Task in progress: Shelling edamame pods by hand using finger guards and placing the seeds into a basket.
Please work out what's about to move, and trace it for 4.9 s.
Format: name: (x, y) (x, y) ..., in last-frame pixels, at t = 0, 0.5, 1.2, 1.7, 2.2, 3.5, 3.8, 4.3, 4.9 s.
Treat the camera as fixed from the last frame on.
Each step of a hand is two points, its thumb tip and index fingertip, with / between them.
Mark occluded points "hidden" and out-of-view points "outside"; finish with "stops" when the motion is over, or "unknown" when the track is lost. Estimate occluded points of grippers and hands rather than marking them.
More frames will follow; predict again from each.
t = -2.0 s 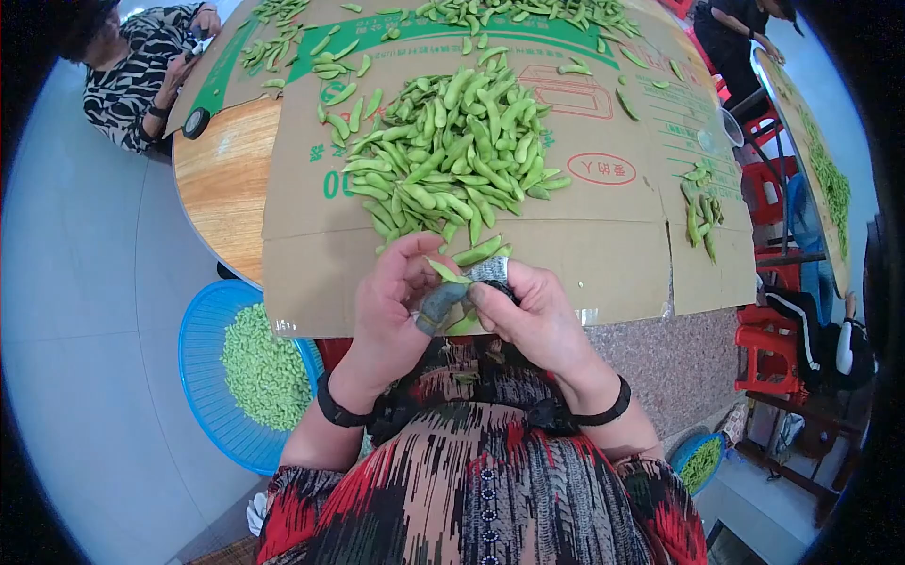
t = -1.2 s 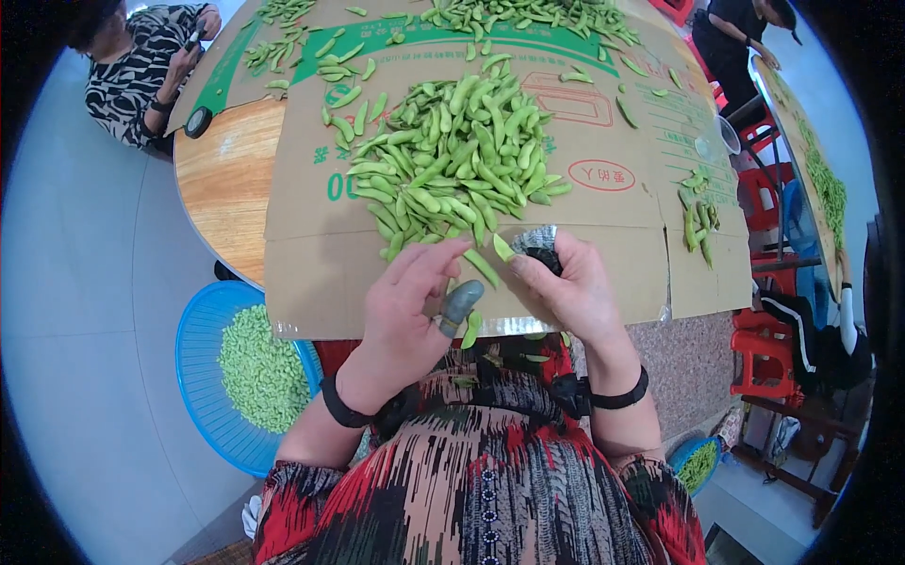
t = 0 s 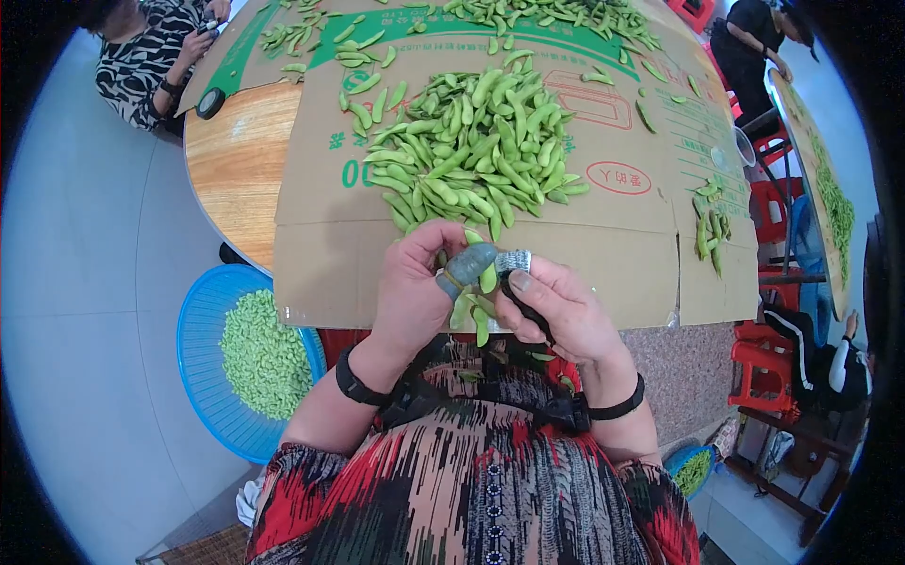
green edamame pod: (488, 275) (513, 272) (515, 231) (535, 256) (535, 255) hidden hidden hidden hidden
green edamame pod: hidden hidden hidden hidden hidden (490, 257) (486, 289) (472, 263) (475, 267)
left hand: (484, 255)/(476, 245) (505, 237)/(511, 240) (520, 244)/(521, 190) (509, 268)/(528, 234) (523, 268)/(523, 251) (483, 247)/(484, 226) (487, 279)/(494, 265) (460, 265)/(469, 242) (456, 282)/(469, 262)
right hand: (513, 277)/(501, 297) (536, 264)/(510, 276) (535, 210)/(528, 223) (554, 220)/(549, 229) (557, 226)/(552, 238) (520, 269)/(510, 289) (506, 277)/(490, 290) (498, 270)/(497, 283) (494, 279)/(499, 267)

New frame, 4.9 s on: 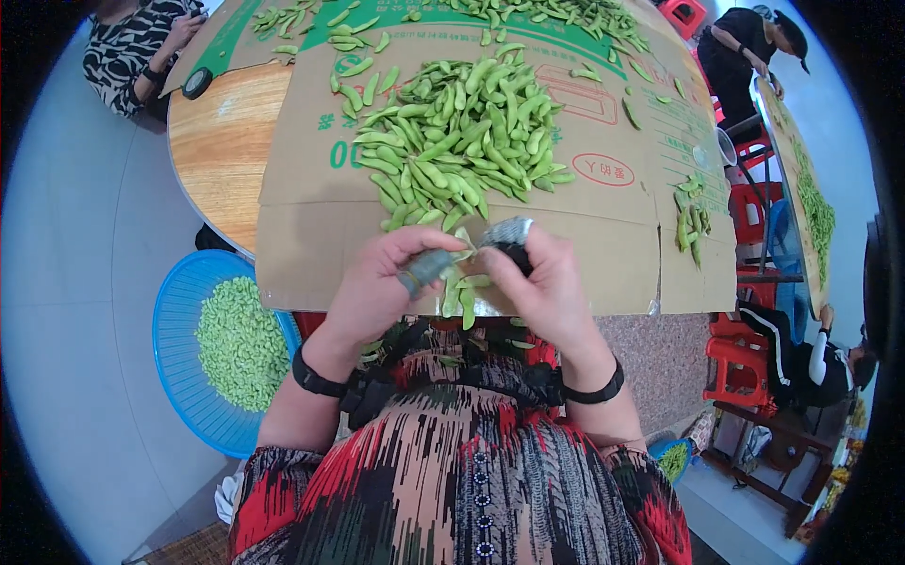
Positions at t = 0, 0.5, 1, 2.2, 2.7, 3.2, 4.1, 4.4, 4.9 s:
green edamame pod: (464, 249) (447, 338) hidden hidden hidden hidden hidden hidden hidden
green edamame pod: hidden hidden hidden (486, 234) (507, 280) (451, 237) hidden hidden hidden
green edamame pod: hidden hidden hidden hidden (470, 205) (470, 205) (476, 238) (490, 236) (478, 209)
handful of shelled green beans: hidden hidden (438, 244) (444, 240) hidden hidden (426, 227) (438, 224) (457, 221)
left hand: (443, 264)/(456, 245) (431, 285)/(439, 278) (469, 253)/(476, 230) (487, 251)/(488, 225) (481, 279)/(510, 242) (443, 233)/(458, 214) (470, 225)/(457, 225) (478, 218)/(486, 220) (498, 235)/(492, 216)
right hand: (482, 261)/(486, 250) (474, 227)/(493, 230) (515, 247)/(500, 254) (507, 249)/(493, 258) (523, 246)/(515, 250) (490, 232)/(508, 223) (506, 251)/(491, 269) (507, 248)/(498, 267) (505, 239)/(491, 236)

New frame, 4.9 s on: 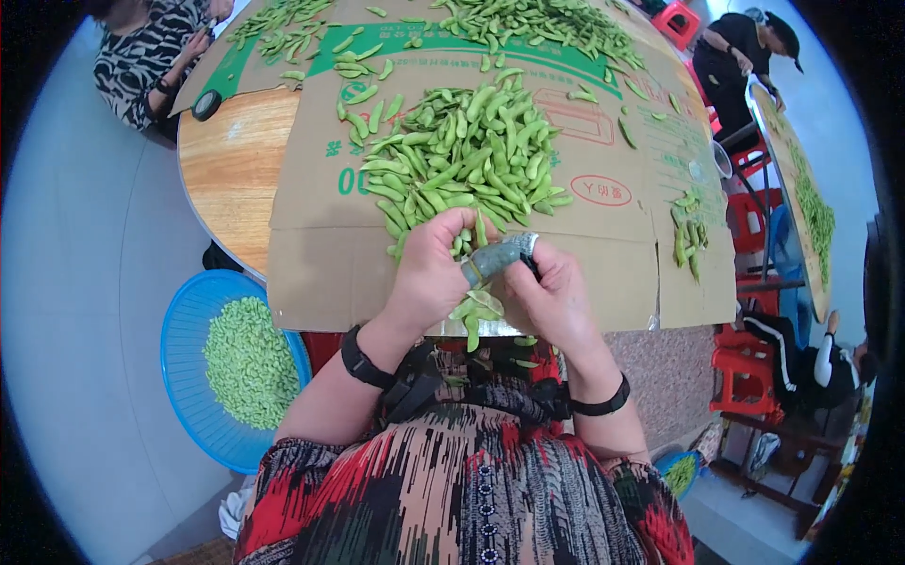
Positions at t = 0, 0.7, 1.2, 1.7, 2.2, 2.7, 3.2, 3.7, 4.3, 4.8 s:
green edamame pod: (481, 233) (503, 256) (511, 283) (510, 380) hidden hidden hidden hidden hidden hidden
green edamame pod: hidden hidden hidden hidden hidden (444, 254) (450, 253) (454, 273) (466, 318) hidden
handful of shelled green beans: (461, 244) (462, 261) (468, 265) hidden hidden hidden hidden hidden hidden hidden
left hand: (500, 257)/(494, 239) (500, 269)/(503, 210) (497, 275)/(502, 251) (400, 271)/(402, 253) (209, 338)/(199, 317) (432, 269)/(446, 239) (439, 248)/(435, 232) (469, 283)/(466, 263) (436, 340)/(484, 284) (463, 288)/(472, 248)
right hand: (507, 262)/(493, 259) (520, 246)/(514, 249) (533, 248)/(526, 249) (512, 333)/(497, 330) (444, 258)/(458, 245) (453, 250)/(434, 250) (478, 255)/(464, 278) (479, 279)/(470, 291) (479, 227)/(493, 219) (489, 237)/(493, 231)

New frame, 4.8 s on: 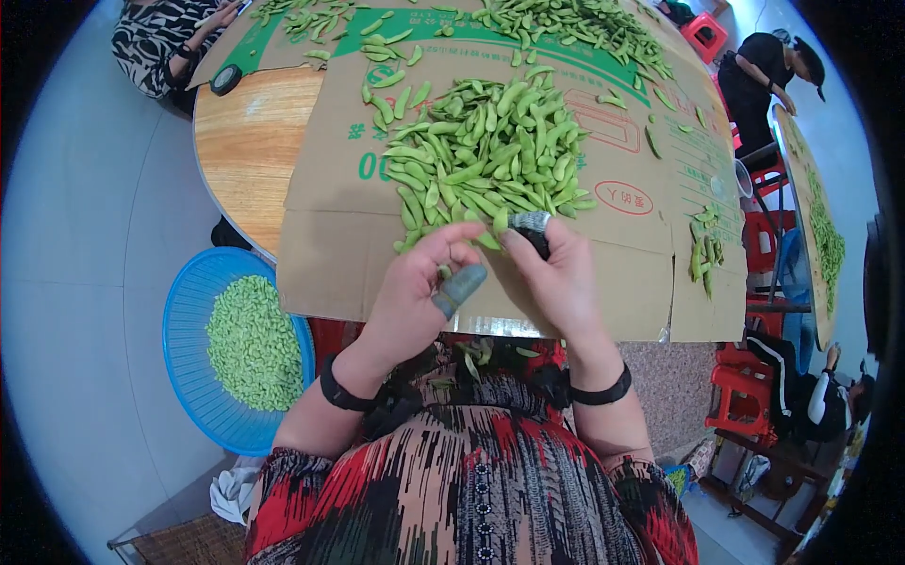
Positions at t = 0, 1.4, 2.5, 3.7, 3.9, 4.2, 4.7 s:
green edamame pod: (501, 222) (519, 259) hidden hidden hidden hidden hidden
green edamame pod: hidden hidden hidden (488, 255) (475, 248) (488, 259) (482, 280)
left hand: (479, 285)/(490, 244) (526, 258)/(522, 258) (488, 319)/(523, 300) (494, 278)/(501, 248) (483, 271)/(483, 246) (485, 276)/(499, 257) (480, 277)/(495, 275)
right hand: (509, 235)/(513, 229) (541, 265)/(526, 280) (526, 291)/(522, 302) (524, 267)/(502, 273) (521, 275)/(498, 283) (522, 279)/(503, 291) (512, 298)/(493, 296)

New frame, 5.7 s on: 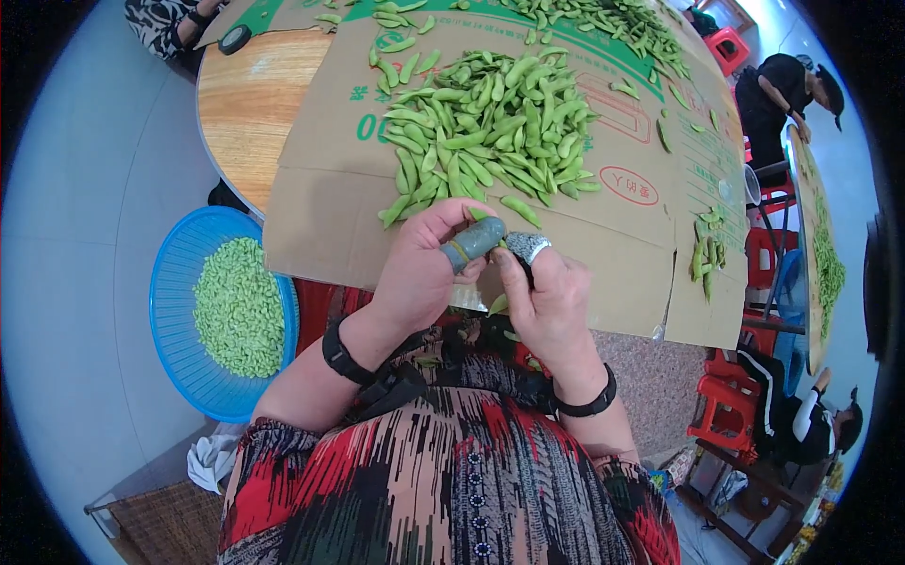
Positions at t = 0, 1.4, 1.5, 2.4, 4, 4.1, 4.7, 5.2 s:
green edamame pod: hidden hidden (503, 254) (477, 275) hidden hidden hidden hidden
green edamame pod: hidden hidden hidden hidden (446, 226) (447, 225) (464, 238) (478, 218)
left hand: (482, 231)/(494, 218) (512, 265)/(518, 231) (513, 264)/(513, 237) (474, 278)/(483, 261) (463, 241)/(469, 225) (463, 242)/(466, 225) (481, 258)/(476, 241) (493, 240)/(489, 220)
right hand: (498, 255)/(513, 262) (521, 243)/(520, 246) (524, 246)/(518, 250) (499, 281)/(485, 286) (492, 248)/(484, 244) (490, 255)/(470, 273) (489, 263)/(466, 270) (511, 240)/(495, 251)

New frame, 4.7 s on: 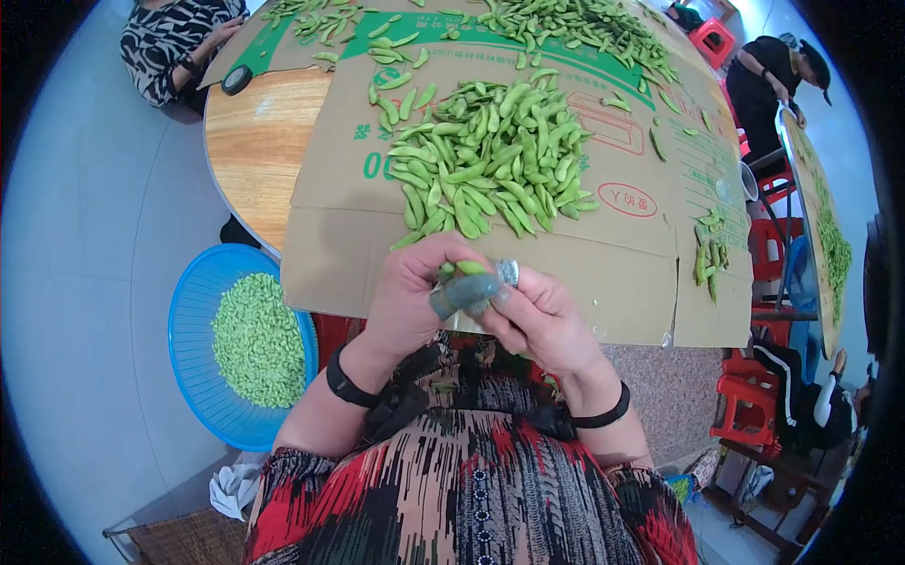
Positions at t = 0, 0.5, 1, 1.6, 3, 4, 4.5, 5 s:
green edamame pod: (471, 267) (483, 247) (494, 294) (518, 329) hidden hidden hidden hidden
green edamame pod: hidden hidden hidden (526, 228) (507, 249) (474, 237) (487, 285) (487, 285)
green edamame pod: hidden hidden hidden hidden hidden hidden (489, 199) (495, 246)
left hand: (488, 284)/(483, 269) (498, 266)/(493, 247) (502, 315)/(523, 283) (512, 301)/(527, 290) (520, 255)/(512, 240) (452, 249)/(472, 218) (471, 262)/(482, 224) (477, 231)/(494, 215)
right hand: (496, 289)/(476, 297) (515, 265)/(502, 276) (510, 243)/(529, 242) (539, 241)/(538, 245) (526, 264)/(516, 276) (525, 238)/(535, 245) (507, 224)/(520, 225) (533, 251)/(519, 269)

